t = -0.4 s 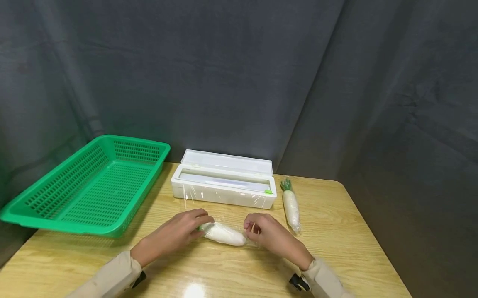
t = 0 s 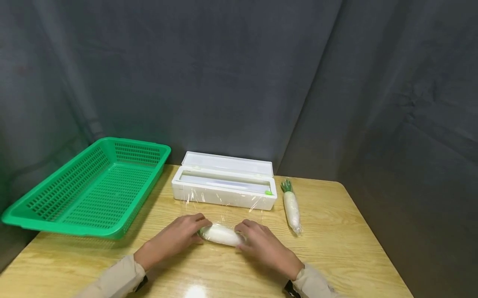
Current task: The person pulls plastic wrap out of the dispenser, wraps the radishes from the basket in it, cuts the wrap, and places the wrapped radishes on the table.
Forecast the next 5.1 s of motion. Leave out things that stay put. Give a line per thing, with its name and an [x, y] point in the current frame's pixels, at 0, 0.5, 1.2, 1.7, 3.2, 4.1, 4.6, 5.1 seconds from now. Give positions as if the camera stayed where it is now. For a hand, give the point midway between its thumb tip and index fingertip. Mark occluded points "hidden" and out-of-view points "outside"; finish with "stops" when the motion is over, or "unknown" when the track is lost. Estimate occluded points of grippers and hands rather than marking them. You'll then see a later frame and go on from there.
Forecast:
white radish with green top: [219, 234] [218, 234] [219, 227] [219, 224] [224, 218] [225, 213] stops
clear plastic wrap sheet: [223, 220] [223, 219] [222, 213] [221, 212] [227, 210] stops
left hand: [208, 237] [208, 235] [209, 234] [212, 226] [218, 220] [221, 216] stops
right hand: [238, 242] [237, 245] [235, 233] [236, 232] [246, 228] [248, 221] [254, 210] [269, 193]

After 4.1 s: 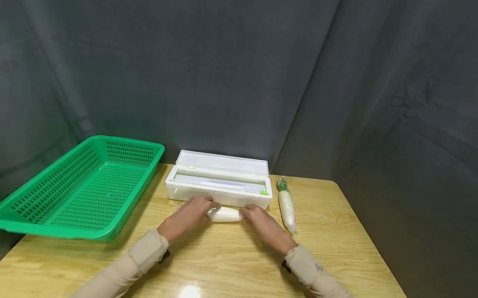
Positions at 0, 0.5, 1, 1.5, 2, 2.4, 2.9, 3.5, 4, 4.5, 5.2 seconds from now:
small green slide cutter: [264, 192] [264, 192] [264, 192] [264, 192] [264, 192] [264, 193] [264, 193] [244, 190] [227, 188] [212, 186] [196, 183]
left hand: [217, 216] [216, 216] [217, 215] [240, 206] [264, 195] [265, 194] [263, 196] [245, 193] [228, 190] [212, 186] [199, 188]
right hand: [244, 221] [250, 210] [264, 193] stops

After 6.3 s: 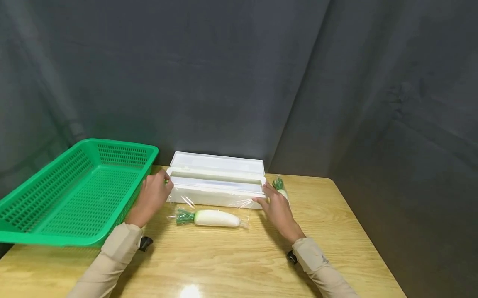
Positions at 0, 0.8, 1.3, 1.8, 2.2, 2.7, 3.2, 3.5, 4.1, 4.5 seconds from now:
clear plastic wrap sheet: [215, 210] [216, 209] [217, 209] [217, 211] [216, 209] [216, 212] [214, 219] [214, 222] [215, 219] [216, 224]
left hand: [168, 181] [181, 188] [181, 187] [180, 188] [177, 190] [174, 198] [173, 216] [183, 222] [202, 219] [197, 229]
right hand: [261, 194] [255, 197] [259, 197] [260, 197] [259, 200] [257, 218] [252, 237] [251, 241] [235, 224] [236, 236]

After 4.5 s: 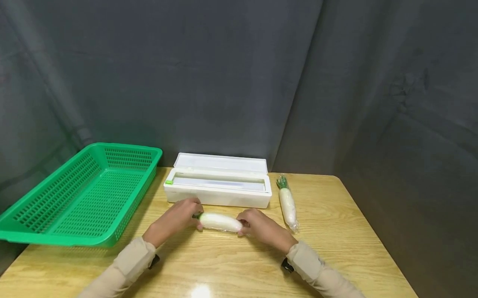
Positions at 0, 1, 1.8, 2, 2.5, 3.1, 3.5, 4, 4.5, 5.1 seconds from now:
white radish with green top: [217, 222] [215, 224] [216, 224] [216, 229] [219, 233] [218, 235] [217, 234] [216, 233] [232, 210] [252, 193]
clear plastic wrap sheet: [220, 223] [217, 225] [218, 225] [218, 229] [220, 233] [219, 236] [218, 234] [217, 234] [233, 211] [253, 194]
left hand: [201, 229] [198, 226] [197, 225] [197, 234] [197, 235] [200, 234] [200, 238] [205, 227] [196, 191] [189, 188]
right hand: [239, 235] [244, 234] [236, 234] [235, 239] [251, 242] [232, 245] [226, 244] [226, 242] [241, 222] [258, 207]

